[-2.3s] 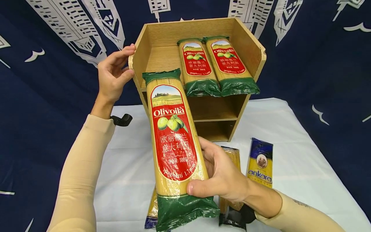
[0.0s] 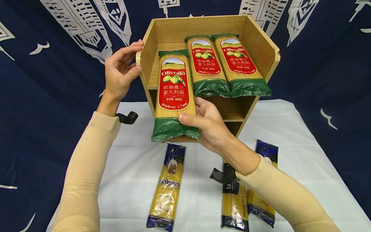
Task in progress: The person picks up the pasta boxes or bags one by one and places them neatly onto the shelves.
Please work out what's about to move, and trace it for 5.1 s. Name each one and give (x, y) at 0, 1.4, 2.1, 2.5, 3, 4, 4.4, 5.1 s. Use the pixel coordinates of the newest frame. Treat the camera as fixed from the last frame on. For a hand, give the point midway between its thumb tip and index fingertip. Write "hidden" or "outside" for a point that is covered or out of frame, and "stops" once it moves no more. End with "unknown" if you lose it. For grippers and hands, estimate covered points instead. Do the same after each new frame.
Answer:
green and red Olivoilà spaghetti bag: (174, 93) (173, 80) (173, 80) (173, 79) (173, 70) (173, 64) stops
right hand: (183, 107) (179, 95) (179, 115) (173, 122) (174, 104) (176, 92) (180, 104) (219, 121)

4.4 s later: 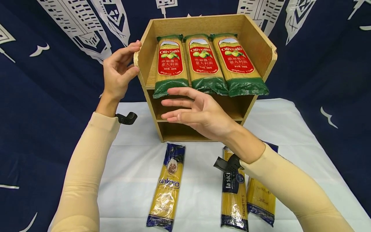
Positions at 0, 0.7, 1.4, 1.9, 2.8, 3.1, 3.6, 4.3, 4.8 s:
blue and yellow Ankara spaghetti bag: (260, 189) (260, 189) (260, 189) (260, 189) (267, 181) (267, 180) (267, 180) (275, 178) (290, 180)
right hand: (177, 104) (215, 120) (264, 140) (276, 160) (275, 187) (269, 191) (269, 190) (275, 182) (287, 188)

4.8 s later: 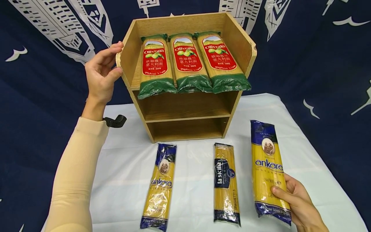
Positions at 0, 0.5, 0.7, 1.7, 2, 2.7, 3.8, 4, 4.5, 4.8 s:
blue and yellow Ankara spaghetti bag: (269, 169) (264, 172) (256, 173) (229, 155) (227, 145) (222, 125) (223, 128) (221, 123) (218, 112) (216, 107)
right hand: (273, 178) (270, 185) (261, 184) (235, 165) (233, 157) (227, 134) (230, 146) (229, 141) (228, 129) (226, 123)

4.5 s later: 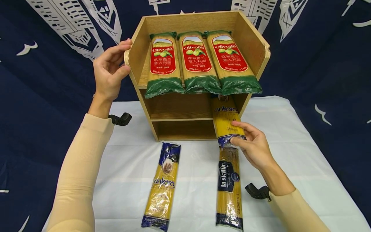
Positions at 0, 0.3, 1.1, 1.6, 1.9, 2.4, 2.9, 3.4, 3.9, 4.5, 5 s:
blue and yellow Ankara spaghetti bag: (226, 114) (224, 108) (225, 109) (225, 108) (224, 104) stops
right hand: (235, 131) (234, 125) (237, 146) (229, 142) (228, 136) (225, 125) (225, 122) (226, 129) (209, 151) (189, 166) (184, 178)

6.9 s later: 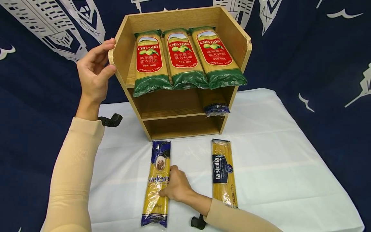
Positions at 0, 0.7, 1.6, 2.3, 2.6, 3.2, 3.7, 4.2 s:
blue and yellow Ankara spaghetti bag: (158, 183) (160, 185) (168, 180) (182, 153) (188, 140) (193, 123) (192, 117) (192, 118)
right hand: (168, 183) (170, 187) (179, 183) (193, 158) (197, 145) (200, 125) (200, 119) (201, 118)

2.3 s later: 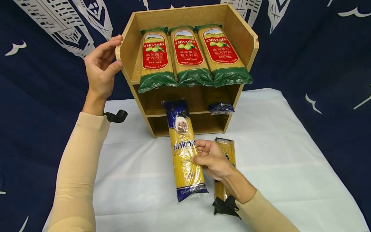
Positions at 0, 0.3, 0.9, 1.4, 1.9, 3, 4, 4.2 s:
blue and yellow Ankara spaghetti bag: (185, 151) (192, 137) (197, 121) (197, 116) (196, 116) (195, 120) (193, 103) (193, 103)
right hand: (196, 156) (200, 143) (204, 123) (204, 117) (205, 117) (200, 140) (200, 117) (201, 121)

